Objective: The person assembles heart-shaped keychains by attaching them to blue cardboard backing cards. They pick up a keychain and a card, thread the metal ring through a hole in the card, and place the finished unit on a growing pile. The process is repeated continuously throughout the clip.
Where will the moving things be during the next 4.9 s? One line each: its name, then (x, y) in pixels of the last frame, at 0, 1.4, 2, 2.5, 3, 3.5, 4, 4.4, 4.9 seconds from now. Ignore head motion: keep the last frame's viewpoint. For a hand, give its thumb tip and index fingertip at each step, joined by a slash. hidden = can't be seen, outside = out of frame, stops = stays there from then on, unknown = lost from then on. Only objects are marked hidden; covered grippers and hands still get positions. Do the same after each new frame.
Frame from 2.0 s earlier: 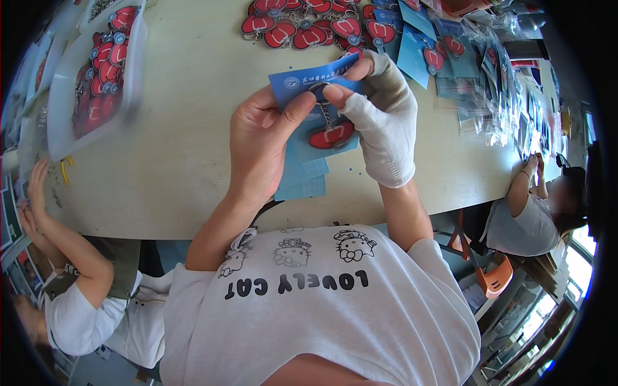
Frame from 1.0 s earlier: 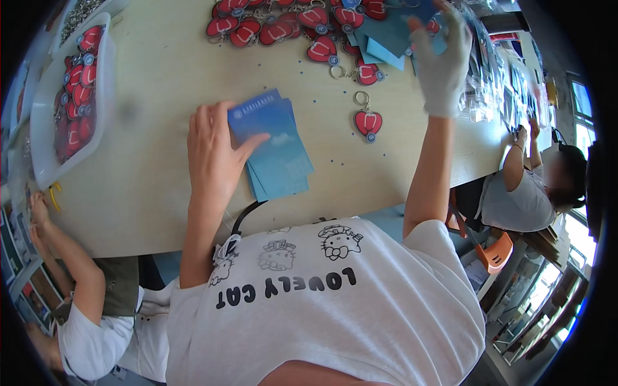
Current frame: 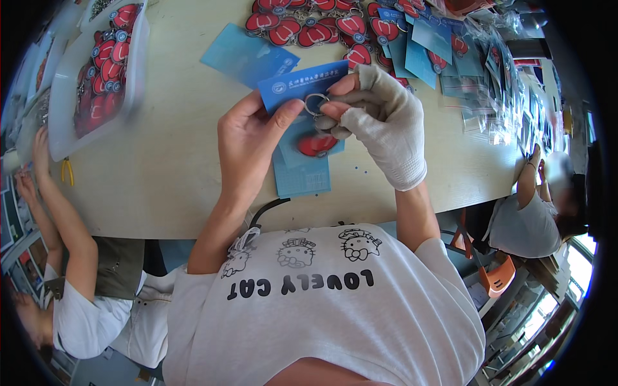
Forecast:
blue backing card: (307, 108) (426, 28) (425, 17) stops
blue backing card: (248, 58) (248, 58) (245, 53) (190, 190) (174, 241) (332, 109) (334, 89) (340, 94) (402, 76)
red heart keychain: (398, 86) (398, 86) (374, 91) (369, 97) (364, 107) (340, 144) (340, 130) (335, 137) (374, 93)
left hand: (299, 103)/(298, 90) (224, 58)/(183, 40) (249, 77)/(227, 28) (211, 212)/(163, 204) (173, 245)/(146, 251) (313, 114)/(302, 84) (333, 96)/(327, 75) (331, 100)/(325, 81) (295, 107)/(264, 70)
right hand: (342, 115)/(335, 92) (434, 45)/(446, 33) (375, 98)/(378, 81) (369, 103)/(373, 87) (394, 89)/(391, 87) (370, 103)/(382, 91) (350, 91)/(381, 77) (357, 99)/(400, 67) (425, 64)/(442, 38)

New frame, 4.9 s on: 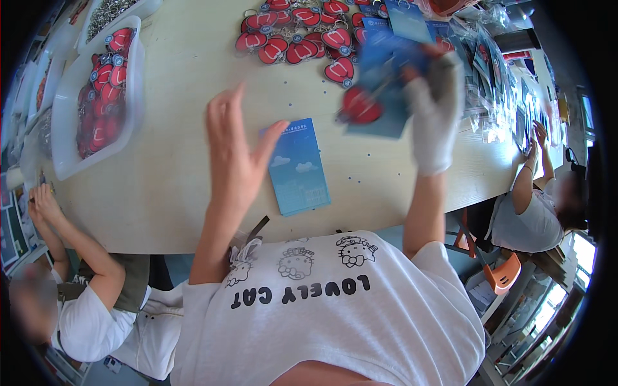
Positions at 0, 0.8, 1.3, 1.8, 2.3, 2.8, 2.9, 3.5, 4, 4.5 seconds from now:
blue backing card: (386, 85) (413, 34) (413, 34) (413, 34) (413, 34) (413, 34) (413, 34) (413, 34) hidden hidden
red heart keychain: (360, 104) (415, 28) (415, 28) (415, 28) (415, 28) (415, 28) (415, 28) (415, 28) hidden hidden
pile of red heart keychains: (295, 31) (295, 33) (252, 74) (211, 85) stops
blue backing card: (295, 167) (284, 160) (288, 176) (267, 164) (229, 120) (290, 107) (285, 103) (290, 113) (373, 69) (393, 35)
red heart keychain: hidden hidden hidden (345, 69) (322, 55) (311, 136) (304, 132) (297, 150) (366, 92) hidden
left hand: (285, 124)/(253, 91) (266, 147)/(254, 144) (272, 161)/(265, 159) (245, 140)/(248, 132) (211, 105)/(215, 99) (289, 101)/(283, 88) (287, 100)/(282, 86) (286, 103)/(278, 81) (282, 138)/(252, 110) (279, 162)/(257, 137)
right hand: (408, 71)/(422, 43) (328, 56)/(333, 25) (277, 61)/(281, 31) (338, 80)/(335, 61) (342, 58)/(344, 44) (316, 96)/(324, 76) (314, 97)/(324, 74) (319, 114)/(328, 66) (397, 58)/(405, 27) (295, 95)/(290, 73)

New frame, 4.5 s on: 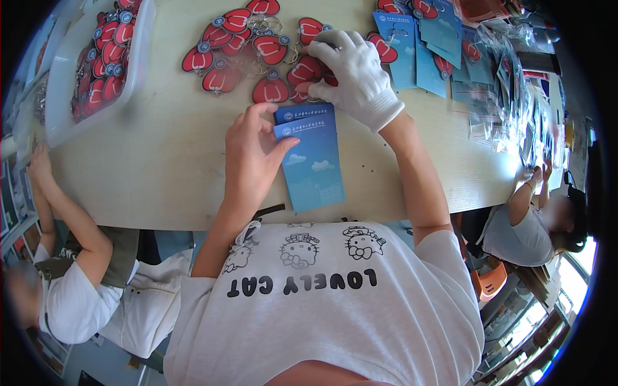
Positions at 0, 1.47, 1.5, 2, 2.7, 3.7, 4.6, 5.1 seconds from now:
blue backing card: (311, 162) (303, 91) (301, 91) (359, 93) (422, 25) (422, 25) (422, 25) hidden
red heart keychain: hidden (309, 121) (312, 122) (342, 124) (402, 15) (402, 15) (402, 15) hidden
blue backing card: hidden (313, 163) (313, 163) (313, 163) (297, 150) (209, 113) (293, 123) (430, 48)
red heart keychain: (270, 91) (270, 91) (270, 91) (270, 91) (270, 91) (285, 80) (306, 160) (404, 52)
left hand: (291, 140)/(272, 111) (295, 92)/(276, 70) (293, 91)/(271, 67) (310, 112)/(285, 75) (289, 133)/(280, 126) (199, 105)/(200, 93) (299, 98)/(286, 60) (293, 129)/(266, 92)
right hand: (318, 72)/(317, 48) (332, 94)/(346, 67) (332, 92)/(348, 61) (383, 80)/(399, 42) (320, 60)/(321, 51) (329, 92)/(318, 79) (331, 101)/(332, 57) (446, 40)/(455, 21)

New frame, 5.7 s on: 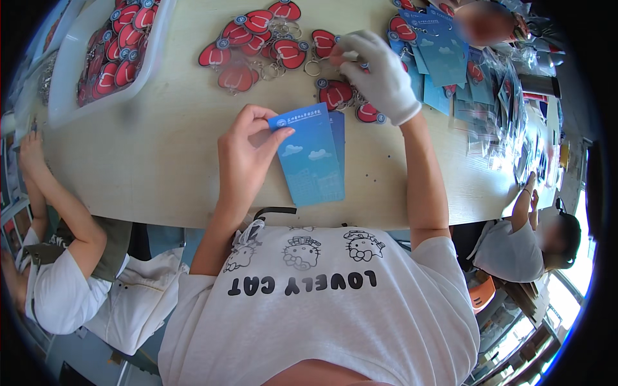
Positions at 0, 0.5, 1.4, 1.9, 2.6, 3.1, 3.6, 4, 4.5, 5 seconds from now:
blue backing card: (307, 154) (282, 107) (323, 129) (332, 142) (434, 53) hidden hidden hidden hidden hidden
red heart keychain: (350, 63) (353, 119) (332, 159) (332, 172) hidden hidden hidden hidden hidden hidden
blue backing card: hidden (318, 169) (318, 169) (318, 169) (307, 160) (295, 131) (318, 102) (318, 127) (444, 46) (423, 50)
red heart keychain: (323, 42) (323, 42) (323, 42) (323, 42) (318, 34) (344, 131) (332, 144) (316, 170) (421, 48) (402, 44)
blue backing card: hidden hidden hidden hidden hidden (276, 84) (276, 84) (276, 84) (276, 84) (302, 117)
left hand: (289, 131)/(275, 120) (252, 97)/(233, 82) (315, 113)/(291, 74) (331, 140)/(313, 93) (298, 144)/(279, 121) (279, 119)/(265, 108) (320, 118)/(309, 92) (324, 121)/(294, 64) (297, 127)/(248, 96) (293, 111)/(250, 78)
right hand: (346, 61)/(342, 51) (378, 127)/(390, 96) (351, 121)/(372, 61) (363, 133)/(367, 75) (326, 63)/(323, 52) (384, 116)/(392, 95) (351, 108)/(374, 77) (344, 125)/(364, 69) (430, 49)/(441, 31) (371, 106)/(371, 94)

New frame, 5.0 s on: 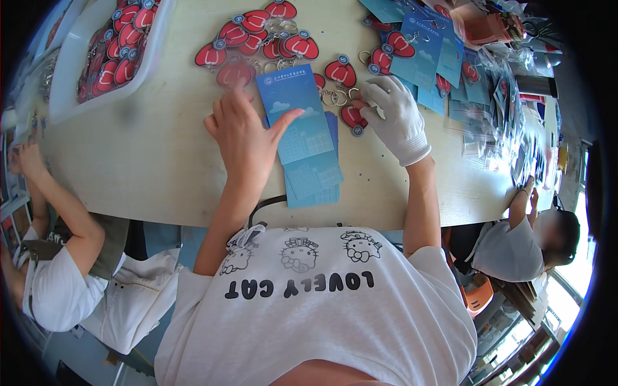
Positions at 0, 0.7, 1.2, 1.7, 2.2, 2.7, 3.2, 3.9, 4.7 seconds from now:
blue backing card: (295, 114) (295, 116) (295, 130) (300, 114) (307, 105) (456, 72) (442, 65) stops
red heart keychain: (353, 117) (339, 127) (316, 140) (314, 137) (310, 152) (426, 62) (428, 41) stops
blue backing card: hidden hidden hidden hidden hidden (306, 142) (310, 144) (257, 124) (326, 122)
red heart keychain: hidden (359, 116) (359, 116) (359, 116) (359, 116) (359, 116) (361, 107) (357, 120) (323, 155)
left hand: (289, 110)/(246, 77) (275, 106)/(272, 100) (285, 120)/(278, 105) (294, 117)/(289, 99) (297, 107)/(295, 85) (287, 120)/(251, 90) (313, 143)/(282, 109) (244, 109)/(243, 102) (317, 112)/(319, 98)
right hand: (366, 106)/(366, 94) (366, 124)/(372, 113) (324, 121)/(330, 107) (314, 116)/(331, 102) (322, 105)/(361, 69) (469, 63)/(490, 51) (345, 104)/(352, 97) (357, 130)/(357, 121) (349, 112)/(369, 96)

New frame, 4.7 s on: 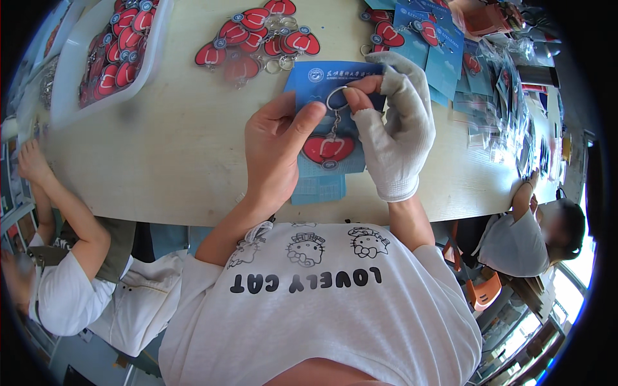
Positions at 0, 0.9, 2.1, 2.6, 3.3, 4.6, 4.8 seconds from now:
blue backing card: (330, 116) (322, 127) (449, 52) (449, 52) (449, 52) hidden hidden
red heart keychain: (328, 149) (320, 160) (437, 35) (437, 35) (437, 35) hidden hidden
blue backing card: hidden hidden (313, 127) (286, 127) (304, 109) (436, 54) (436, 54)
red heart keychain: hidden hidden (362, 113) (369, 124) (309, 141) (420, 38) (420, 38)
blue backing card: hidden hidden hidden hidden (237, 114) (268, 151) (264, 150)
red heart keychain: hidden hidden hidden hidden hidden (298, 45) (312, 53)
left hand: (321, 106)/(322, 92) (309, 111)/(297, 77) (319, 102)/(296, 82) (273, 89)/(266, 79) (298, 115)/(291, 101) (262, 141)/(233, 110) (260, 148)/(234, 111)
right hand: (353, 105)/(372, 88) (344, 120)/(356, 51) (370, 94)/(371, 79) (386, 111)/(385, 98) (334, 111)/(344, 91) (302, 68)/(302, 60) (323, 62)/(327, 52)

